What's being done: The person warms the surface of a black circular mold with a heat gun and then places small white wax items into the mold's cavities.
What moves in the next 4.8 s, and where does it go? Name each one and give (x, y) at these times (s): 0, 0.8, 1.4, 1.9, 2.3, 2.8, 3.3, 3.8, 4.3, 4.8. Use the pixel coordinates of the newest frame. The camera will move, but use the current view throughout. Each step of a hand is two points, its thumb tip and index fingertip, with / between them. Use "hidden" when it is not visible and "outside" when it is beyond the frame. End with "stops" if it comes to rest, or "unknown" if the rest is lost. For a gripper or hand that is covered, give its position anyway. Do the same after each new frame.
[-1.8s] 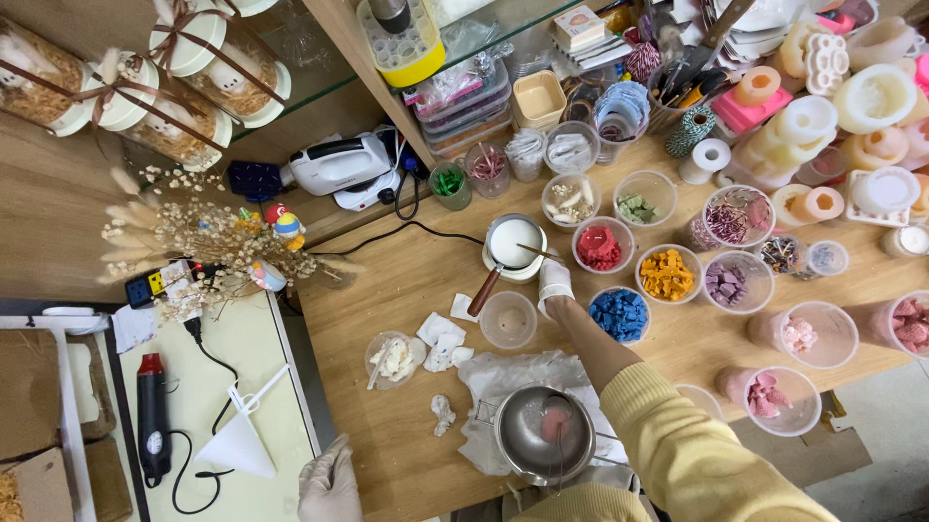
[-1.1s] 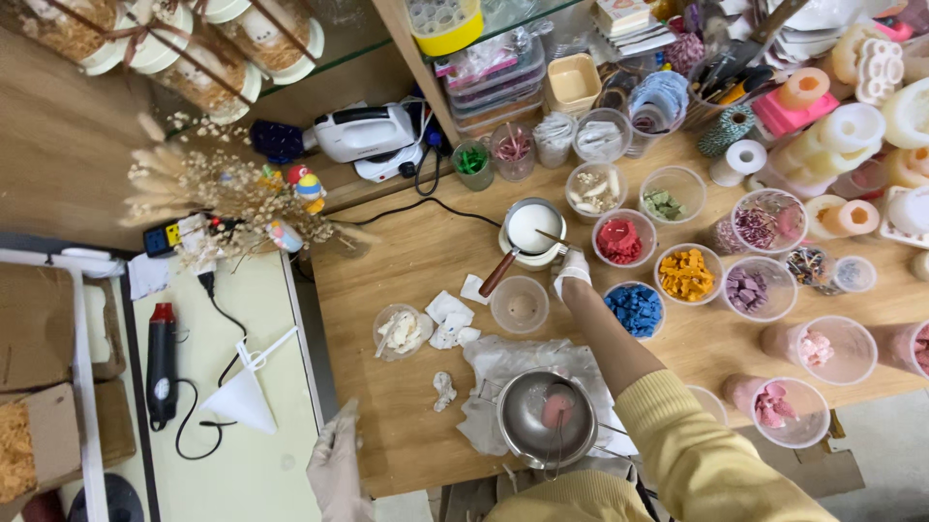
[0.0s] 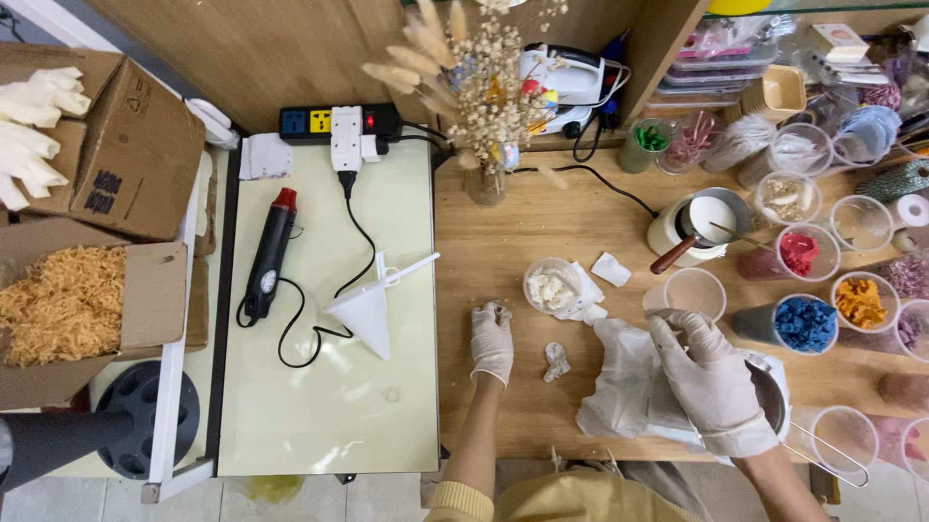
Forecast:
small metal cap: (491, 310) (509, 325) (523, 336) (513, 346) stops
left hand: (506, 312)/(500, 308) (543, 376)/(546, 381) (527, 336)/(529, 320) (526, 346)/(507, 317) (609, 447)/(573, 408) (589, 449)/(582, 430) (368, 322)/(417, 283) (489, 323)/(525, 300) (557, 355)/(587, 347) (506, 387)/(497, 347)
right hand: (657, 334)/(662, 318) (546, 381)/(544, 351) (570, 342)/(569, 326) (604, 341)/(582, 322) (600, 331)/(574, 303) (533, 327)/(518, 281) (388, 500)/(402, 457) (469, 440)/(476, 424) (557, 387)/(558, 343) (656, 312)/(623, 288)

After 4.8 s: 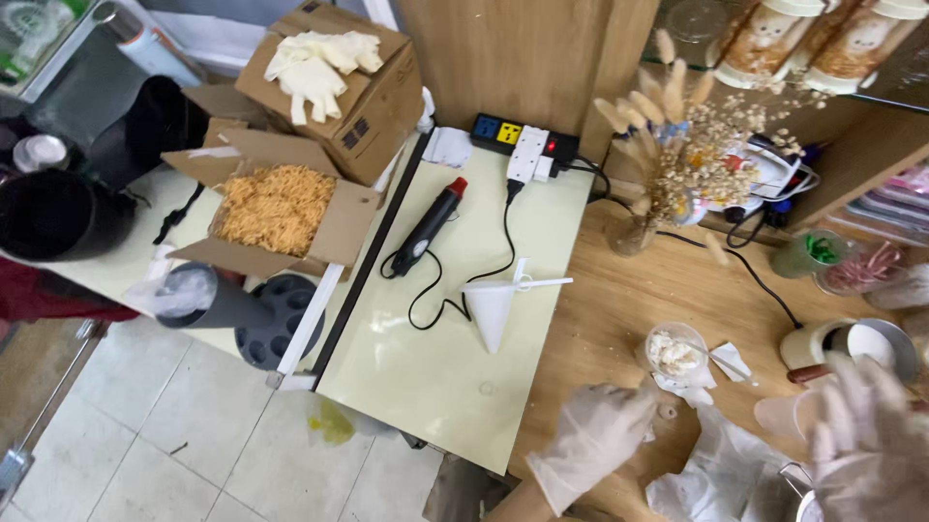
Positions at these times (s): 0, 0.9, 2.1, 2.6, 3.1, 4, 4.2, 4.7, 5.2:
black round mold with cavities: (279, 322) (279, 322) (279, 322) (279, 322) (279, 322) (279, 322) (279, 322) (275, 367) (362, 356)
dark gray cone mold: (208, 300) (208, 300) (88, 367) (388, 361) (652, 440) (466, 312) (467, 307) (615, 370) (760, 429)
left hand: (661, 413)/(662, 374) (283, 360)/(194, 345) (165, 353)/(131, 326) (399, 402)/(375, 310) (277, 343)/(266, 336) (255, 353)/(261, 369) (257, 353)/(265, 368) (270, 379)/(282, 374) (318, 365)/(331, 353)
right hand: (858, 403)/(812, 371) (405, 306)/(409, 273) (248, 368)/(258, 308) (384, 407)/(478, 318) (641, 447)/(783, 458) (388, 326)/(408, 259) (397, 318)/(422, 255) (602, 374)/(685, 363) (745, 438)/(928, 454)

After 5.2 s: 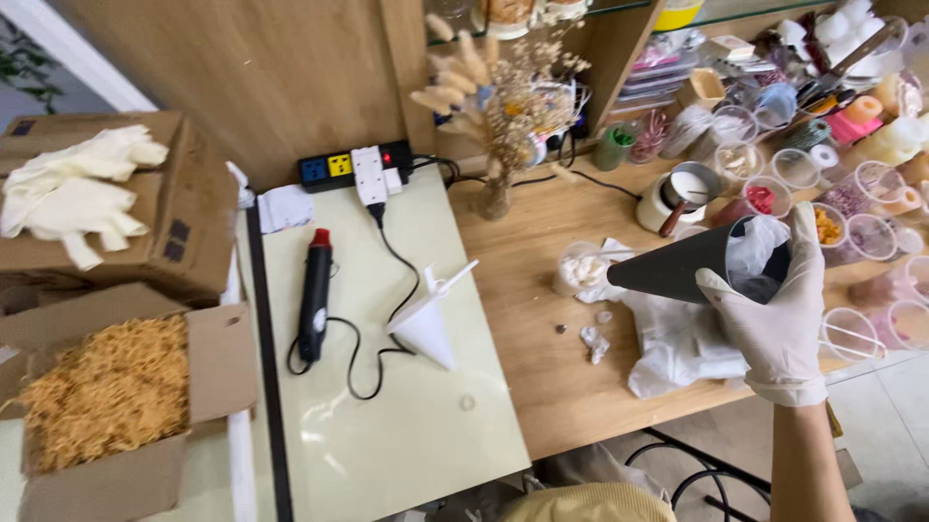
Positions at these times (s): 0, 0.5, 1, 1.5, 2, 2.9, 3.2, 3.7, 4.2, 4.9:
black round mold with cavities: (351, 458) (496, 329) (617, 197) (685, 215) (656, 227) (577, 334) (590, 329) (588, 325) (602, 364) (593, 387)
dark gray cone mold: (711, 264) (850, 270) outside outside outside (743, 226) (734, 222) (729, 230) stops
left hand: (304, 507)/(309, 483) (430, 385)/(433, 356) (562, 251)/(557, 224) (630, 262)/(643, 243) (597, 265)/(601, 246) (552, 378)/(539, 366) (566, 375)/(555, 360) (577, 367)/(554, 354) (567, 368)/(566, 363) (550, 419)/(561, 402)
right hand: (701, 279)/(801, 210) (865, 280)/outside outside outside outside (751, 239)/(808, 164) (739, 245)/(782, 162) (704, 308)/(695, 284) (717, 304)/(701, 291) (655, 328)/(647, 314)

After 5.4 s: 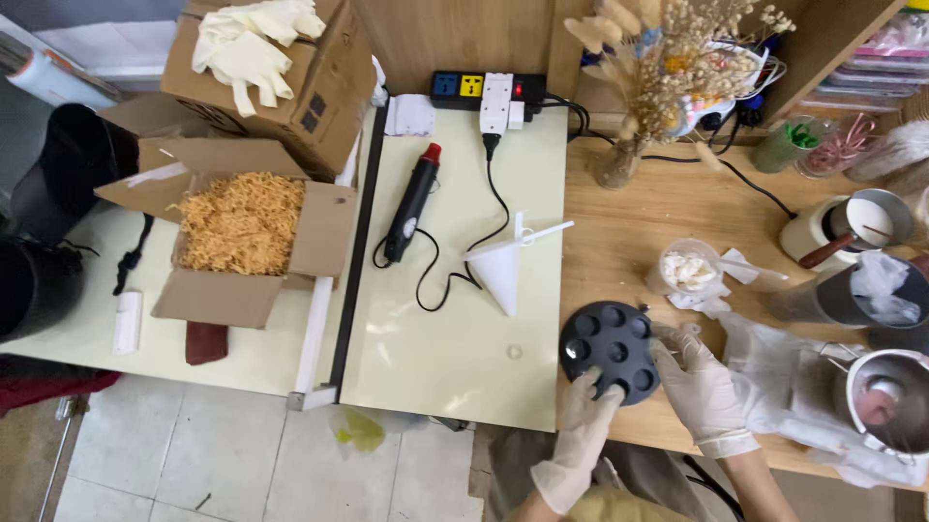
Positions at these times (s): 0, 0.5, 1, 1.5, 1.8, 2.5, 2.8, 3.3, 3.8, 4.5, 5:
black heat gun with red tip: (411, 203) (411, 203) (411, 203) (411, 203) (411, 203) (411, 203) (411, 203) (411, 203) (411, 203) (381, 207) (424, 249)
left hand: (606, 385)/(581, 370) (343, 237)/(399, 204) (471, 239)/(493, 245) (462, 232)/(509, 205) (505, 278)/(520, 264) (449, 264)/(536, 242) (473, 281)/(560, 272) (480, 278)/(556, 252) (490, 275)/(528, 263) (357, 209)/(377, 215) (407, 229)/(371, 211)
right hand: (652, 348)/(654, 328) (601, 377)/(598, 361) (434, 378)/(444, 359) (435, 426)/(448, 416) (549, 402)/(545, 390) (622, 375)/(607, 328) (670, 383)/(612, 323) (703, 383)/(632, 325) (711, 381)/(644, 324) (838, 379)/(790, 357) (767, 336)/(729, 324)

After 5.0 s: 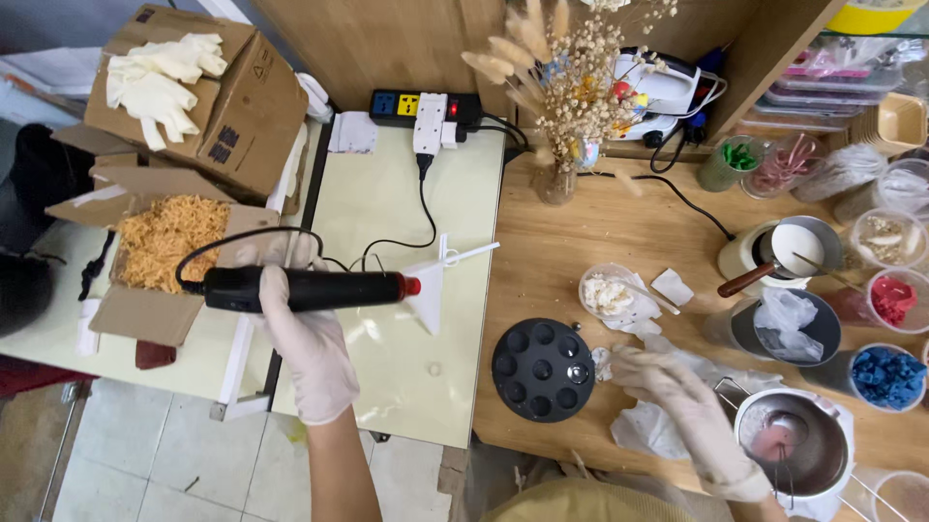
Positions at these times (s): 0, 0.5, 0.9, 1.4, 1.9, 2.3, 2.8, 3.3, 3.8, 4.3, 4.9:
black heat gun with red tip: (308, 289) (248, 446) (165, 417) (194, 377) (282, 292) (297, 276) (310, 273) (316, 280) (323, 304) (335, 301) (337, 325)
white plastic funnel: (427, 293) (427, 294) (452, 260) (424, 208) (423, 222) (425, 223) (420, 200) (409, 191) (352, 214) (365, 220) (365, 220)
left hand: (274, 275)/(248, 256) (260, 427)/(210, 412) (183, 401)/(143, 387) (118, 399)/(187, 360) (265, 280)/(261, 271) (278, 266)/(275, 258) (273, 260)/(292, 254) (265, 270)/(295, 258) (247, 304)/(283, 276) (251, 299)/(283, 269) (247, 324)/(287, 294)
right hand: (654, 374)/(627, 358) (471, 267)/(448, 243) (493, 235)/(487, 228) (455, 221)/(463, 216) (459, 235)/(460, 218) (460, 226)/(455, 203) (462, 214)/(451, 186) (441, 205)/(441, 180) (384, 240)/(390, 196) (632, 368)/(634, 356) (660, 331)/(667, 325)

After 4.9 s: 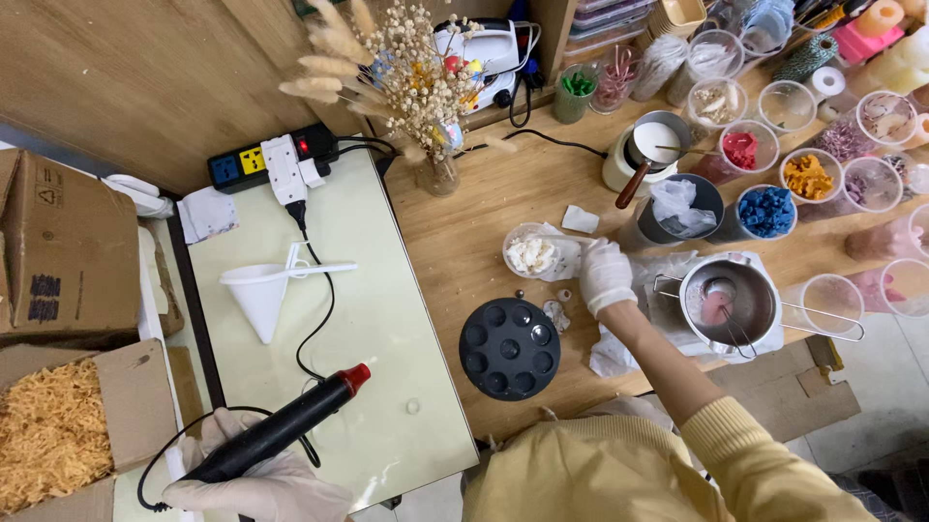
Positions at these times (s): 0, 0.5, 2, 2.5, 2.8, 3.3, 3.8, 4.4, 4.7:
black heat gun with red tip: (279, 429) (274, 422) (202, 388) (187, 392) (182, 388) (182, 391) (206, 376) (213, 366) (208, 374)
white plastic funnel: (260, 296) (260, 296) (260, 296) (260, 296) (260, 296) (260, 296) (260, 296) (260, 296) (296, 279)
white tissue piece: (569, 258) (589, 256) (383, 358) (345, 295) (345, 345) (375, 259) (382, 248) (356, 251) (340, 228)
left hand: (164, 492)/(201, 427) (161, 495)/(182, 436) (134, 410)/(158, 381) (122, 415)/(146, 385) (112, 418)/(138, 386) (118, 415)/(141, 386) (135, 405)/(160, 377) (140, 393)/(167, 365) (136, 404)/(161, 373)
right hand: (587, 261)/(589, 253) (585, 251)/(585, 240) (397, 372)/(378, 359) (342, 307)/(330, 301) (343, 352)/(334, 344) (369, 273)/(368, 264) (385, 264)/(375, 256) (350, 262)/(347, 254) (332, 236)/(331, 230)

